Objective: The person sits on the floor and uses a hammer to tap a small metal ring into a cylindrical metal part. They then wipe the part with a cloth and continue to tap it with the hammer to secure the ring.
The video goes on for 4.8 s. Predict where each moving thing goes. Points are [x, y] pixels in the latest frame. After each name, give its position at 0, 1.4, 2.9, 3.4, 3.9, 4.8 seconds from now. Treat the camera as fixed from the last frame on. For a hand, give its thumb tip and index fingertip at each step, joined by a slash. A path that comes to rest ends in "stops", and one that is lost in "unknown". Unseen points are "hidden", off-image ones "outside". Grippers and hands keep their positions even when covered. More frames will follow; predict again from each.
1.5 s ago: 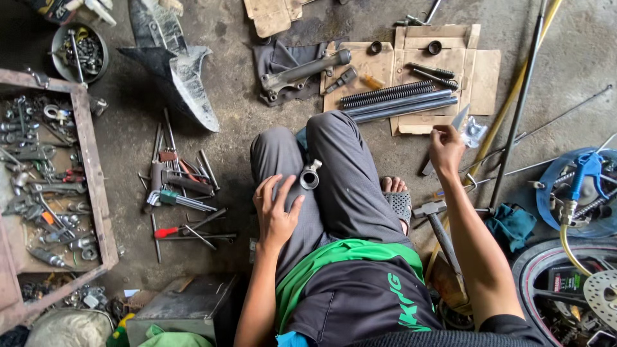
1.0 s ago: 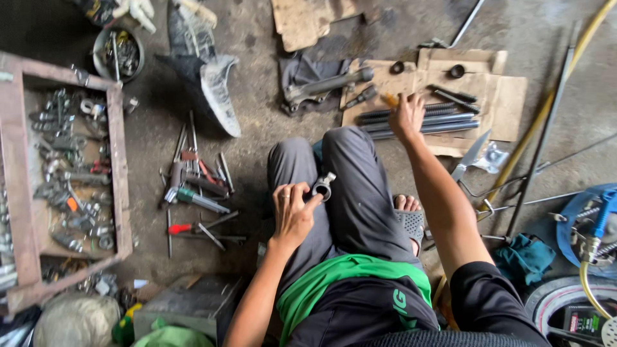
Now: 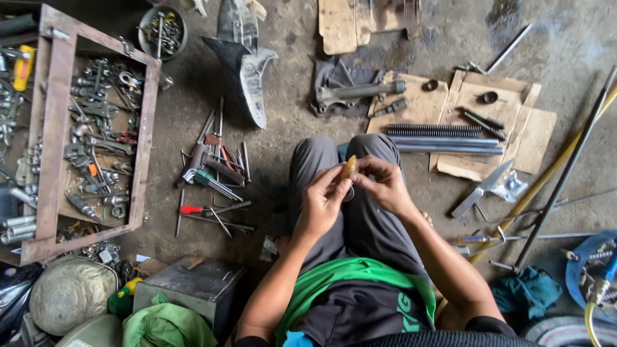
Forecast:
small amber squeeze bottle: [349, 168] [319, 216] [290, 201] [289, 201] [291, 206] [311, 215]
left hand: [347, 179]/[345, 164] [311, 224]/[312, 214] [294, 205]/[290, 197] [292, 207]/[287, 200] [293, 210]/[289, 200] [299, 222]/[303, 211]
right hand: [348, 178]/[350, 170] [359, 202]/[332, 212] [340, 206]/[341, 186] [350, 220]/[343, 191] [358, 200]/[337, 188] [345, 201]/[326, 212]

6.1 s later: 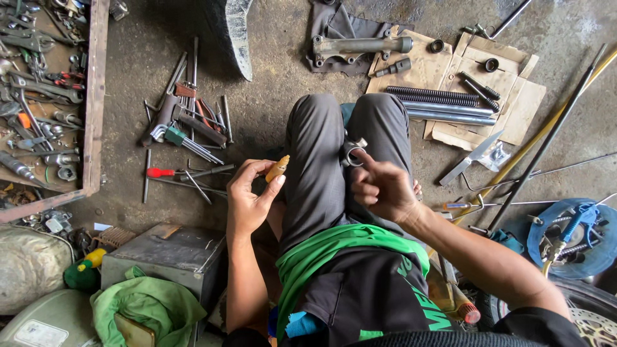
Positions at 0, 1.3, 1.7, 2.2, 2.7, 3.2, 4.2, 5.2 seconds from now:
small amber squeeze bottle: [277, 170] [269, 170] [266, 171] [271, 167] [399, 158] [408, 152] [419, 144] [419, 144]
small clear plastic bag: [494, 156] [494, 156] [494, 156] [494, 156] [494, 156] [494, 156] [500, 155] [360, 164]
left hand: [281, 176]/[275, 166] [275, 177]/[268, 168] [273, 179]/[267, 171] [278, 176]/[270, 165] [404, 166]/[399, 153] [435, 144]/[437, 129] [418, 204]/[415, 190] [343, 150]/[347, 167]
right hand: [373, 165]/[354, 149] [360, 164]/[358, 151] [384, 177]/[358, 158] [363, 173]/[353, 150] [443, 158]/[474, 141] [488, 172]/[520, 151] [494, 172]/[500, 166] [372, 173]/[371, 180]

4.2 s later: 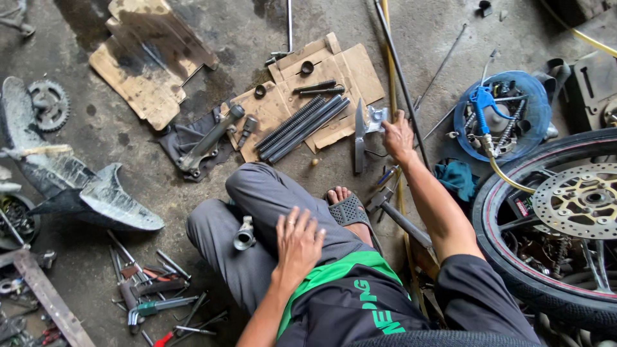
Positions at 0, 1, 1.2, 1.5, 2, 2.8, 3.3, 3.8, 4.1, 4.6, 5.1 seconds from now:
small clear plastic bag: [378, 119] [222, 269] [173, 306] [175, 324] [185, 306] [156, 325] [161, 316] [183, 310] [195, 324] outside outside
dark oil seal ring: hidden hidden hidden hidden hidden hidden hidden hidden [193, 273] [199, 289] [204, 282]
left hand: [322, 232]/[314, 221] [198, 274]/[215, 279] [136, 321]/[153, 317] [146, 337]/[160, 328] [173, 339]/[161, 331] [175, 335]/[177, 337] [163, 332]/[149, 323] [187, 316]/[186, 316] [189, 337]/[188, 334] [224, 323]/[223, 313] [194, 295]/[199, 283]
right hand: [384, 135]/[384, 127] [228, 273]/[235, 277] [205, 317]/[229, 316] [172, 341]/[173, 326] [198, 324]/[210, 306] [191, 310]/[199, 310] [175, 313]/[186, 311] [199, 318]/[208, 306] [196, 277]/[198, 272] [206, 295]/[201, 285] [227, 287]/[223, 288]

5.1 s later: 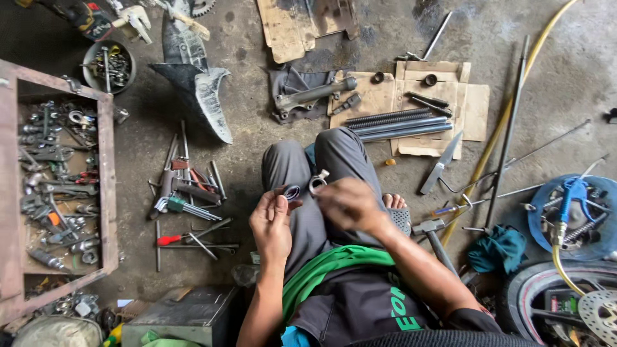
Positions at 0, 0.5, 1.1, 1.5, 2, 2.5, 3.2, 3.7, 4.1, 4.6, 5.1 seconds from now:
small amber squeeze bottle: [390, 162] [394, 160] [378, 137] [334, 165] [325, 170] [326, 169] [327, 172] [328, 181] [328, 181] [398, 140] [459, 183]
dark oil seal ring: [291, 193] [280, 195] [289, 187] [303, 187] [300, 188] [305, 189] [306, 194] [305, 192] [307, 188] [288, 185] [294, 183]
left hand: [279, 198]/[286, 192] [269, 200]/[279, 198] [294, 198]/[293, 192] [310, 197]/[307, 192] [309, 199]/[305, 195] [311, 203]/[309, 198] [313, 207]/[310, 203] [316, 203]/[309, 199] [310, 194]/[314, 196] [287, 192]/[295, 196] [293, 192]/[295, 188]
right hand: [321, 205]/[322, 202] [391, 168]/[399, 155] [373, 145]/[380, 133] [349, 171]/[346, 152] [332, 173]/[327, 159] [334, 170]/[328, 156] [332, 174]/[328, 160] [329, 186]/[328, 172] [329, 188]/[327, 175] [419, 136]/[414, 127] [460, 186]/[465, 186]

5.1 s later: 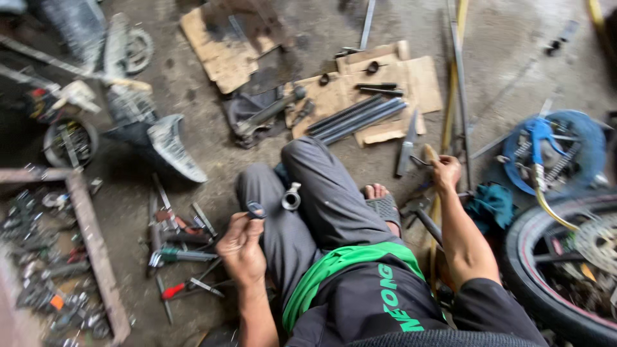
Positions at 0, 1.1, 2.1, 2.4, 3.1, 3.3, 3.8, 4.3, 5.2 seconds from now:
small amber squeeze bottle: [431, 155] hidden [362, 154] stops
dark oil seal ring: [255, 210] [252, 222] [290, 228] [286, 232] [287, 225] [286, 226] [284, 227] [283, 233] [287, 225]
left hand: [257, 219]/[259, 214] [254, 232]/[255, 233] [290, 236]/[294, 233] [288, 240]/[292, 236] [286, 235]/[289, 231] [289, 235]/[289, 231] [288, 234]/[290, 231] [289, 238]/[289, 237] [292, 238]/[289, 232]
right hand: [430, 159]/[436, 156] [391, 140]/[392, 143] [290, 225]/[286, 216] [289, 227]/[284, 219] [287, 218]/[286, 212] [286, 220]/[286, 213] [285, 221]/[282, 215] [285, 229]/[282, 224] [289, 220]/[290, 213]

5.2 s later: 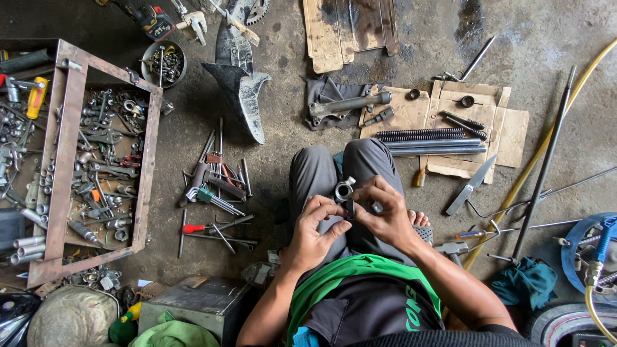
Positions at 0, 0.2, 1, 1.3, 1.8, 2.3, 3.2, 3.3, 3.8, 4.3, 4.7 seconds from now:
dark oil seal ring: [350, 208] [351, 209] [348, 208] [342, 192] [347, 192] [346, 190] [343, 180] stops
bright blue cloth: [305, 337] [305, 337] [305, 337] [305, 337] [305, 337] [305, 337] [297, 264] [296, 258] [293, 228] [290, 267] [279, 252]
left hand: [349, 222]/[347, 215] [352, 221]/[349, 217] [349, 215]/[347, 215] [346, 201]/[341, 200] [347, 197]/[342, 201] [352, 210]/[346, 189] [255, 186]/[264, 176] [248, 191]/[257, 178] [293, 229]/[303, 218] [298, 271]/[288, 247] [264, 246]/[281, 232]
right hand: [348, 204]/[352, 199] [347, 207]/[350, 202] [345, 221]/[348, 198] [369, 193]/[371, 178] [400, 179]/[402, 169] [408, 181]/[406, 172] outside/[324, 336] [327, 338]/[323, 330] [324, 243]/[312, 226] [375, 120]/[368, 113] [382, 109]/[385, 106]

